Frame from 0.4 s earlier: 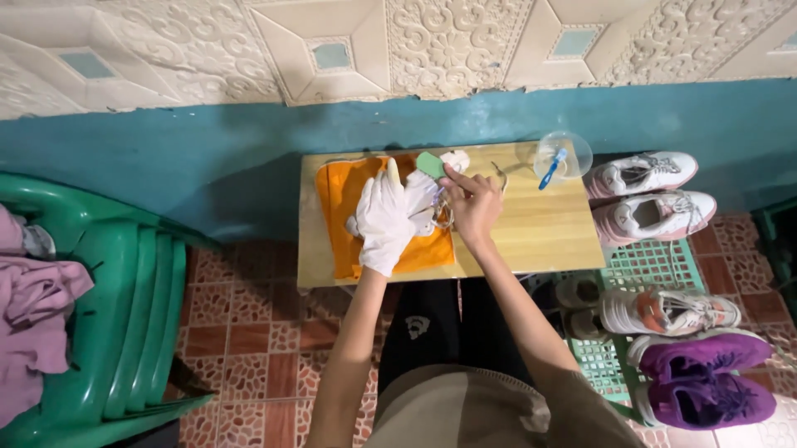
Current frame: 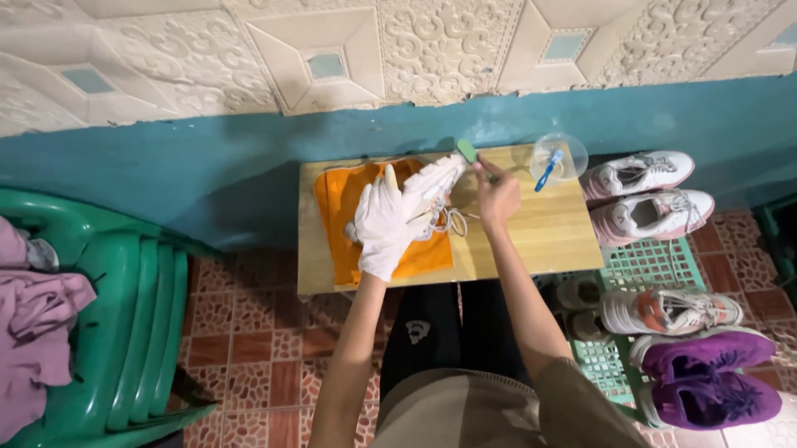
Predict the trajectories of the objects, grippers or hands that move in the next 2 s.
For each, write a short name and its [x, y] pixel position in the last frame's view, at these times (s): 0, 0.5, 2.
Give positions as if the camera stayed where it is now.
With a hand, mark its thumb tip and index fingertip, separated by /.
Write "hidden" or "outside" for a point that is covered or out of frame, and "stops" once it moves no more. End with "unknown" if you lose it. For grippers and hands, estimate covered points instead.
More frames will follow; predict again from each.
green scrub brush: [470, 153] [477, 161] [565, 145]
right hand: [474, 165]/[478, 156] [479, 173]/[486, 164] [572, 158]/[582, 151]

